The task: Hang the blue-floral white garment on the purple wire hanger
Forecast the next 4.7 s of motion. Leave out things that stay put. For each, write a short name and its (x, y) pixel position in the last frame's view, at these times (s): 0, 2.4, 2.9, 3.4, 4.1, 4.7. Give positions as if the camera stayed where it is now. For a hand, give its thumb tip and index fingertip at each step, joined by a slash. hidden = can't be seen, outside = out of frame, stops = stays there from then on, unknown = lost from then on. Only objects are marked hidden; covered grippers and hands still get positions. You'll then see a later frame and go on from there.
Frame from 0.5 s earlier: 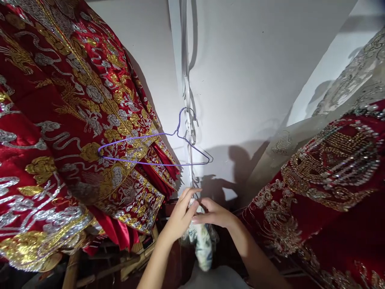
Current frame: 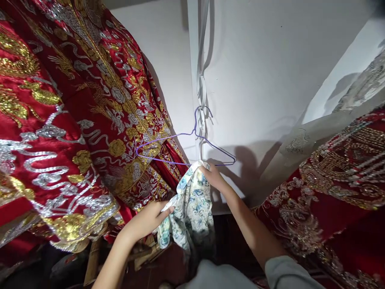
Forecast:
blue-floral white garment: (192, 210) (201, 191) (169, 220) (203, 198) (190, 186) (197, 179)
purple wire hanger: (189, 147) (163, 135) (186, 179) (208, 152) stops
left hand: (173, 207)/(166, 218) (164, 147)/(165, 147) unknown
right hand: (202, 166)/(199, 169) (251, 182)/(225, 167) (237, 177)/(228, 181) unknown

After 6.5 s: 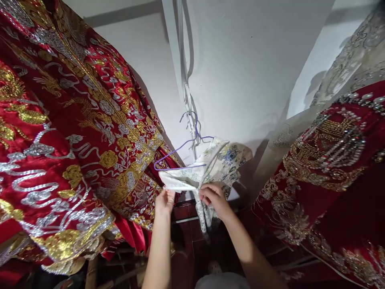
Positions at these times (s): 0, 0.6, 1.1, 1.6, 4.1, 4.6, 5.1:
blue-floral white garment: (208, 173) (216, 216) (199, 218) (185, 204) (193, 210) (192, 199) (186, 198)
left hand: (165, 185)/(164, 183) (207, 187)/(211, 191) (185, 226)/(188, 230) (157, 191)/(160, 190) unknown
right hand: (200, 191)/(202, 200) (213, 185)/(202, 203) (211, 172)/(207, 168) (210, 169)/(214, 173) outside/(202, 231) (234, 228)/(210, 223) (204, 201)/(204, 210)

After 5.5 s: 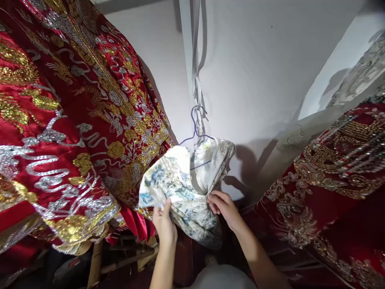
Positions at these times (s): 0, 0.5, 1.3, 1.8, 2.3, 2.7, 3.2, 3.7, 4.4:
blue-floral white garment: (188, 194) (197, 174) (202, 186) (195, 174) (206, 179) (215, 214) (206, 218) (200, 196) (202, 194)
left hand: (169, 200)/(164, 200) (207, 203)/(208, 206) (195, 153)/(199, 146) (177, 151)/(178, 150) (169, 184)/(170, 183) (205, 183)/(207, 185) (202, 219)/(200, 225) (168, 189)/(168, 184) (161, 181)/(164, 178)
right hand: (208, 195)/(210, 204) (205, 200)/(209, 208) (203, 154)/(204, 162) (197, 163)/(203, 172) (201, 189)/(203, 196) (211, 185)/(205, 191) (210, 187)/(207, 187) (219, 162)/(216, 162) (228, 169)/(231, 174)

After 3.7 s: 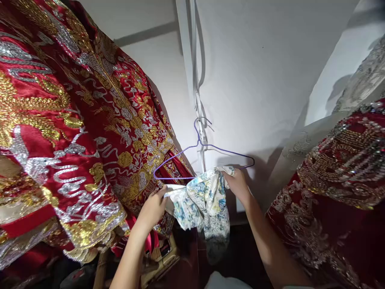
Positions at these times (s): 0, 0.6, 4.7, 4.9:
blue-floral white garment: (203, 205) (205, 203) (198, 198) (206, 195)
left hand: (171, 197)/(172, 193) (165, 190)/(169, 187) (177, 213)/(177, 206) (188, 211)/(185, 204)
right hand: (221, 171)/(219, 170) (231, 178)/(234, 182) unknown

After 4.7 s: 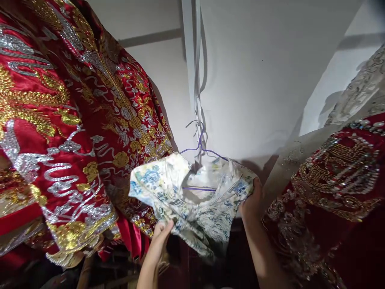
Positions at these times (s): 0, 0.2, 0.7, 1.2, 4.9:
blue-floral white garment: (194, 202) (201, 200) (185, 201) (187, 201) (191, 223)
left hand: (171, 217)/(172, 210) (183, 215)/(179, 208) (182, 218)/(178, 210) (173, 219)/(163, 213) (162, 218)/(167, 212)

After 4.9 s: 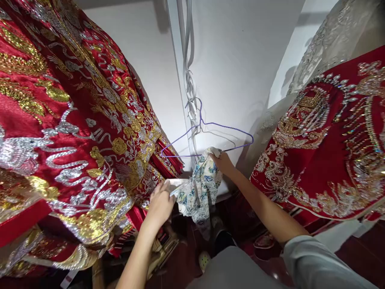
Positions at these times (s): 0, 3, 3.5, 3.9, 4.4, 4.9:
blue-floral white garment: (200, 191) (181, 171) (192, 181) (181, 181) (189, 178) (193, 166)
purple wire hanger: (203, 138) hidden (200, 128) stops
right hand: (208, 155)/(213, 160) (236, 218)/(212, 199) (215, 189)/(223, 201) (206, 188)/(220, 195) (214, 186)/(223, 197) (207, 191)/(206, 199)

